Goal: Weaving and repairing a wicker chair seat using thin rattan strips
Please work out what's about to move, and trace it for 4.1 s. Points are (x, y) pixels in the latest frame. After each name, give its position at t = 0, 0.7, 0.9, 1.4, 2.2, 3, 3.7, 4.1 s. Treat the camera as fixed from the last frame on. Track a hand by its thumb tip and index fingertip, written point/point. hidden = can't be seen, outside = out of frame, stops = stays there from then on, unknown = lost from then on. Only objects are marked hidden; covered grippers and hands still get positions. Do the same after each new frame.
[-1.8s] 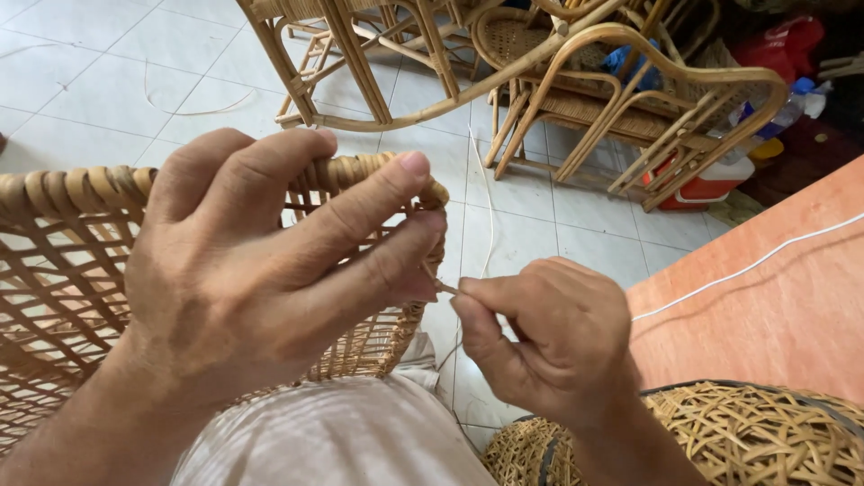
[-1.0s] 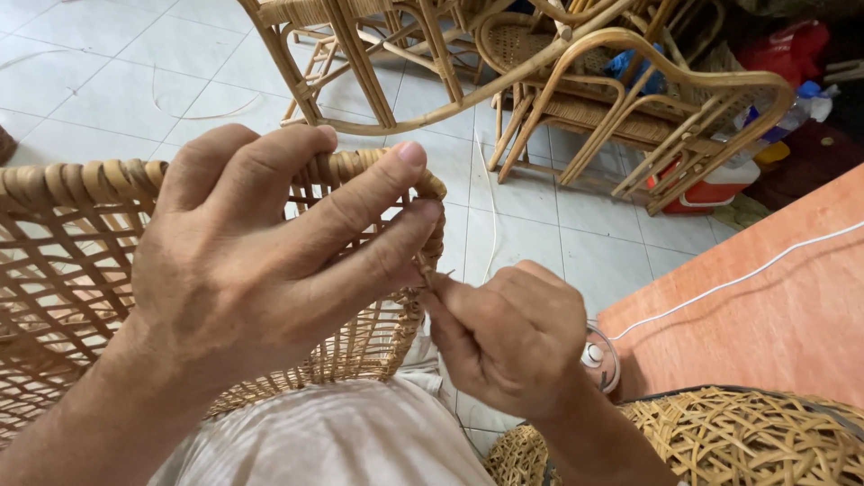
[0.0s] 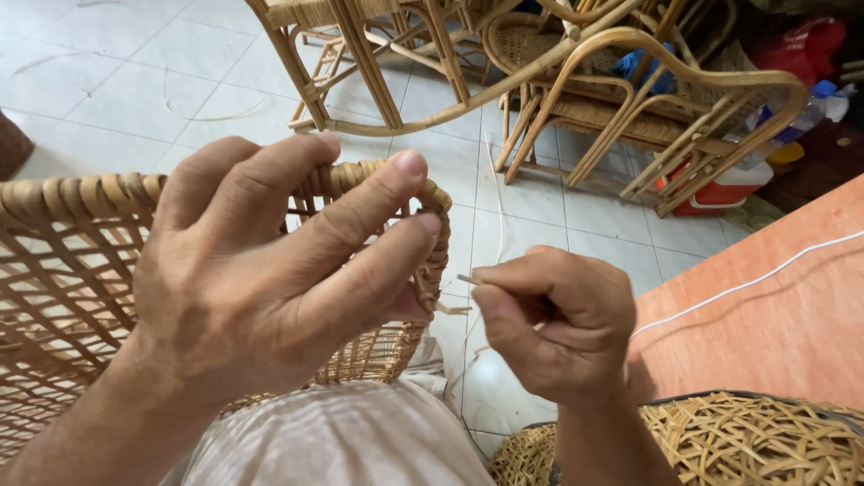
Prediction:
woven wicker seat panel: (101, 304) (83, 319) (81, 315) (82, 318) (89, 309) (96, 306) (103, 305) (92, 309)
thin rattan strip: (468, 279) (536, 257) (538, 248) (466, 371) (426, 234) (427, 238) (417, 254) (424, 229)
left hand: (437, 268)/(427, 219) (408, 233)/(424, 239) (411, 245)/(426, 244) (424, 262)/(402, 244) (396, 234)/(390, 227) (404, 239)/(393, 229) (396, 241)/(398, 224) (384, 222)/(393, 215)
right hand: (479, 301)/(483, 292) (471, 318)/(471, 324) (477, 316)/(470, 328) (512, 287)/(441, 269) (432, 241)/(418, 226) (437, 231)/(433, 233) (423, 236)/(419, 238) (430, 239)/(431, 225)

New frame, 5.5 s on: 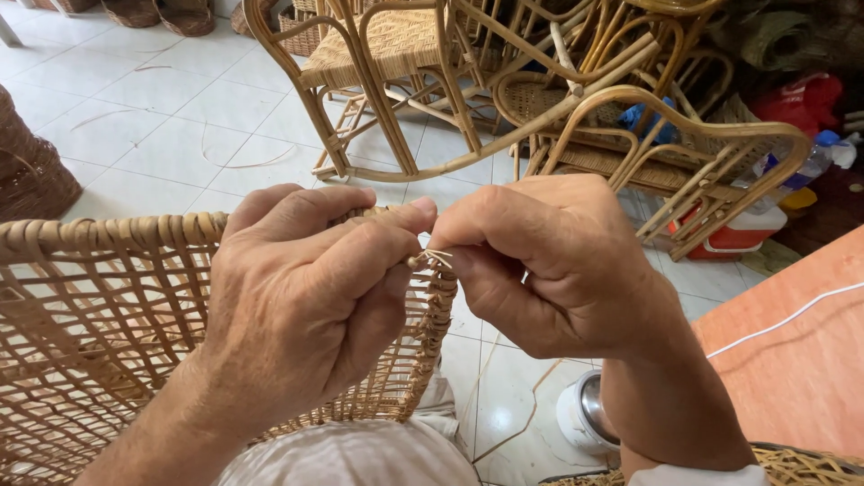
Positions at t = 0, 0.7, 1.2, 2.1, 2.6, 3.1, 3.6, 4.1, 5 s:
woven wicker seat panel: (155, 324) (146, 323) (140, 317) (137, 323) (139, 330) (142, 332) (138, 331) (140, 333) (130, 332)
thin rattan strip: (437, 257) (433, 263) (423, 243) (420, 256) (428, 279) (428, 294) (438, 290) (433, 306) (422, 330)
left hand: (399, 260)/(430, 212) (397, 256)/(430, 216) (387, 259)/(413, 242) (395, 271)/(427, 221) (401, 289)/(419, 261) (405, 310)/(409, 284) (405, 302)/(410, 287) (422, 310)/(418, 295) (423, 325)/(406, 318)
right hand: (454, 263)/(448, 265) (443, 269)/(434, 254) (440, 256)/(434, 256) (430, 256)/(435, 262) (446, 268)/(440, 262) (441, 284)/(432, 276) (461, 289)/(456, 281) (461, 315)/(472, 318) (430, 341)/(431, 337)

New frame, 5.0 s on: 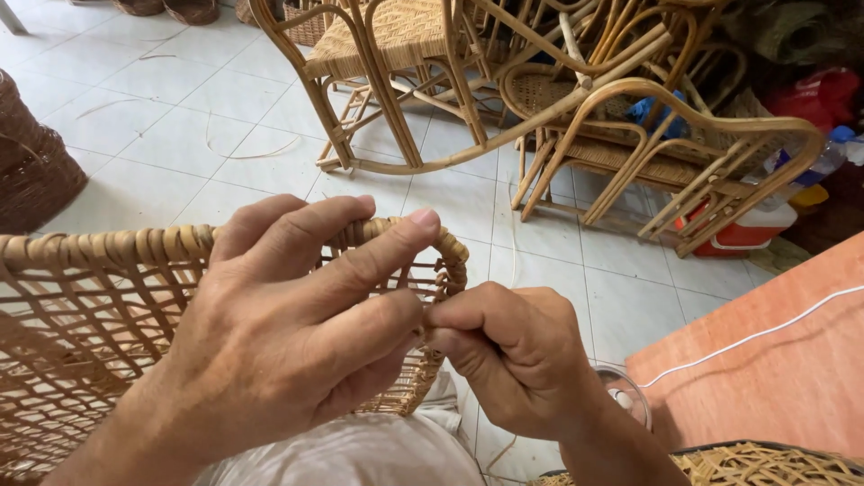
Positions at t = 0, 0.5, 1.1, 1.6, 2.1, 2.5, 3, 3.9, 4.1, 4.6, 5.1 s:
woven wicker seat panel: (128, 331) (121, 336) (115, 342) (225, 343) (206, 330) (229, 252) (247, 227) (256, 245) stops
thin rattan strip: (424, 328) (450, 341) (436, 338) (433, 350) (392, 238) (416, 250) (337, 175) (350, 177) (340, 182) (359, 191) (367, 169)
left hand: (425, 324)/(408, 316) (430, 331)/(419, 315) (423, 311)/(427, 305) (419, 326)/(385, 346) (376, 231)/(366, 233) (336, 160)/(333, 151) (328, 177)/(322, 174) (294, 202)/(287, 207) (303, 218)/(296, 217) (336, 219)/(325, 223) (294, 163)/(289, 166)
right hand: (432, 339)/(434, 335) (462, 349)/(447, 335) (440, 355)/(424, 330) (453, 362)/(425, 337) (396, 249)/(397, 252) (345, 156)/(345, 167) (346, 175)/(341, 182) (358, 182)/(352, 193) (375, 183)/(363, 188) (372, 189)/(364, 188) (386, 165)/(388, 175)

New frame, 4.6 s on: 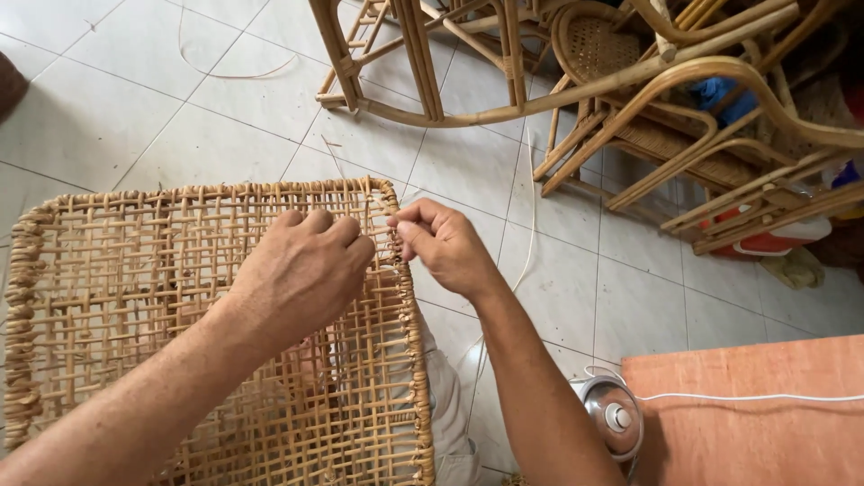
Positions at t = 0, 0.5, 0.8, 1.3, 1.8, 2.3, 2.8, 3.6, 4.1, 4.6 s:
thin rattan strip: (383, 224) (396, 191) (392, 175) (397, 175) (386, 185) (391, 219) (392, 225) (395, 225) (407, 222) (450, 301)
left hand: (350, 263)/(333, 261) (294, 170)/(286, 168) (329, 185)/(317, 177) (373, 171)/(372, 177) (365, 178)/(358, 196) (381, 223)/(359, 247) (370, 216)/(367, 215) (323, 263)/(315, 269) (333, 258)/(325, 264) (391, 213)/(389, 216)
right hand: (402, 226)/(391, 220) (424, 194)/(424, 203) (409, 184)/(409, 191) (409, 175)/(405, 179) (395, 181)/(401, 199) (401, 213)/(397, 223) (404, 235)/(402, 247) (425, 241)/(413, 245) (417, 248)/(418, 249) (406, 225)/(394, 220)

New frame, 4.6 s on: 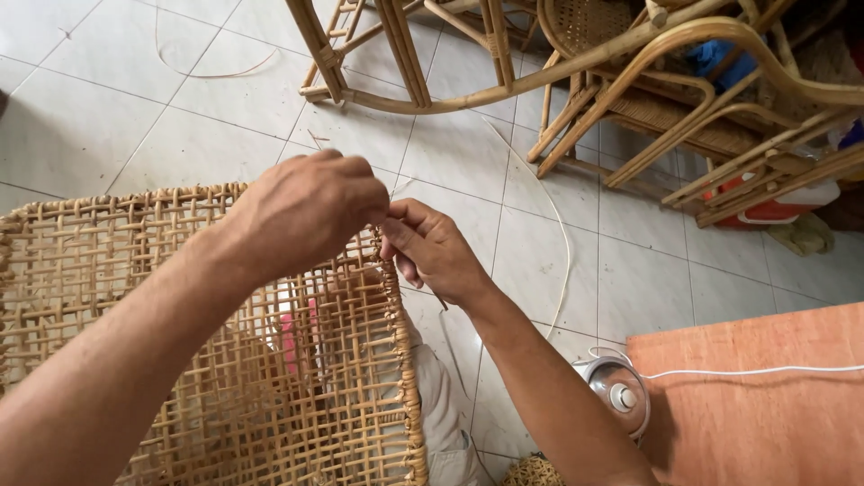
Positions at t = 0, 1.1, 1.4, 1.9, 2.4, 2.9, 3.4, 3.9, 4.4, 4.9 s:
thin rattan strip: (440, 298) (369, 229) (372, 231) (360, 222) (363, 229) (366, 223) (385, 241) (380, 225) (412, 263) (414, 303)
left hand: (372, 210)/(370, 214) (371, 244)/(360, 236) (365, 239)/(353, 235) (356, 227)/(349, 215) (352, 224)/(347, 235) (354, 231)/(349, 248) (355, 230)/(352, 243) (362, 231)/(359, 241) (394, 243)/(386, 248) (383, 233)/(382, 240)
right hand: (390, 222)/(377, 217) (382, 235)/(368, 229) (377, 242)/(369, 232) (378, 234)/(371, 241) (375, 224)/(371, 236) (373, 232)/(368, 235) (404, 260)/(392, 255) (390, 237)/(377, 240) (424, 278)/(414, 269) (427, 344)/(417, 332)

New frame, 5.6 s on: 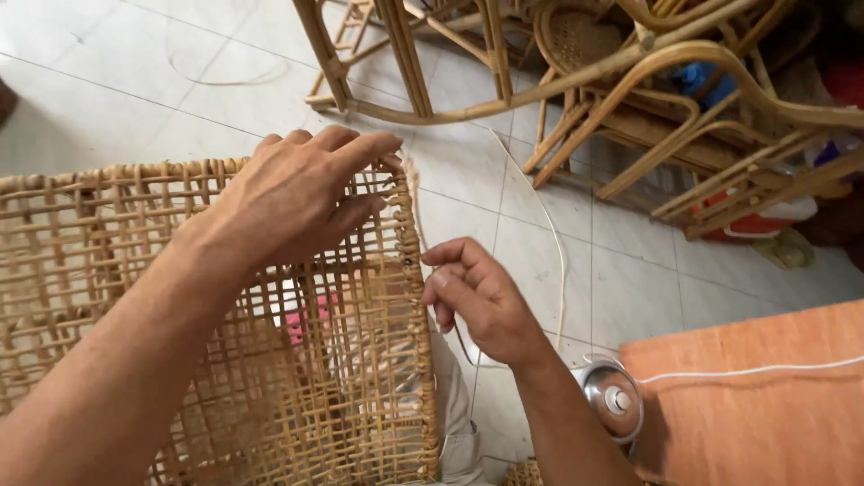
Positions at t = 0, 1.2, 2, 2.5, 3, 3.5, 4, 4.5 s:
woven wicker seat panel: (236, 337) outside outside hidden hidden hidden hidden outside
thin rattan strip: (420, 223) (419, 464) (458, 406) (481, 434) (424, 291) (413, 249) (385, 252) (363, 220)
left hand: (375, 202)/(392, 138) (345, 341)/(462, 215) (366, 327)/(388, 265) (350, 380)/(400, 295) (390, 376)/(381, 312) (371, 363)/(374, 314) (338, 337)/(347, 299) (323, 298)/(326, 271)
right hand: (439, 281)/(424, 255) outside (565, 474)/(440, 375) (443, 371)/(439, 361) (381, 299)/(370, 304) (431, 211)/(452, 230) (403, 205)/(468, 223) (398, 174)/(430, 203)

